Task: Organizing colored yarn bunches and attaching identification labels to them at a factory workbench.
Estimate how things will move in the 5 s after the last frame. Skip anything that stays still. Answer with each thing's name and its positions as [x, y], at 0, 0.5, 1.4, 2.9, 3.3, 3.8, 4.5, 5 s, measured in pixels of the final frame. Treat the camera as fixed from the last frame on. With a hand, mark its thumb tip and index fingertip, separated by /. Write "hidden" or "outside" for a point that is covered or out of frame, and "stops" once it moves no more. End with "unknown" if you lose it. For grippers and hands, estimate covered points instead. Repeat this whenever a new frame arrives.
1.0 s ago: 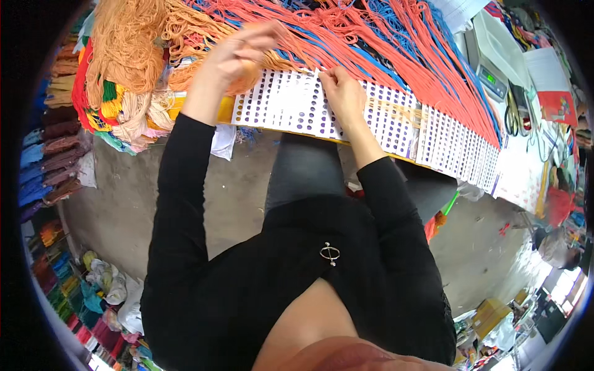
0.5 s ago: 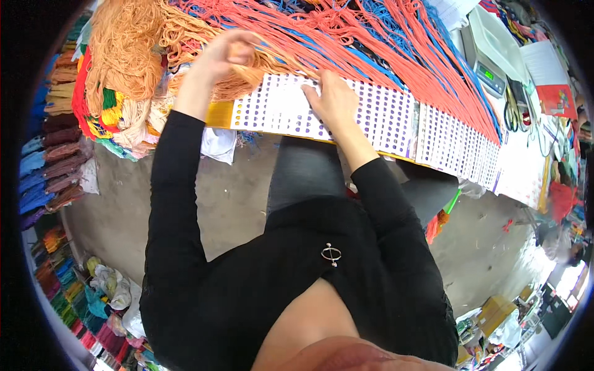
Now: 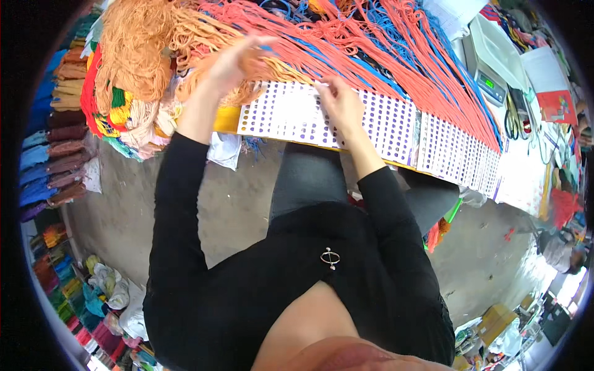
orange yarn bunch: [239, 82] [294, 78] [284, 75] [144, 73] [271, 88] [275, 76] [268, 86] [221, 73]
thin group of orange yarn strands: hidden hidden [310, 70] hidden [397, 117] [400, 118] [332, 89] [281, 63]
left hand: [254, 32]/[271, 39] [303, 47]/[335, 57] [287, 40]/[319, 52] [126, 38]/[144, 23] [309, 78]/[321, 91] [328, 86]/[330, 92] [298, 63]/[294, 70] [232, 25]/[235, 28]
right hand: [319, 87]/[325, 82] [316, 75]/[313, 78] [327, 79]/[321, 85] [530, 124]/[527, 117] [339, 88]/[338, 91] [335, 85]/[336, 89] [329, 93]/[338, 90] [324, 97]/[336, 88]

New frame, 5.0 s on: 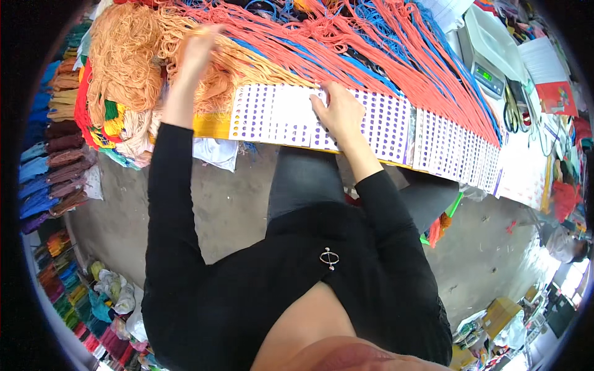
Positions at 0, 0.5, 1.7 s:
orange yarn bunch: [210, 79] [245, 60] [298, 86]
thin group of orange yarn strands: [269, 65] [286, 77] hidden
left hand: [218, 30]/[221, 33] [283, 68]/[283, 65] [302, 58]/[336, 69]
right hand: [315, 98]/[327, 88] [314, 96]/[323, 87] [332, 83]/[322, 80]

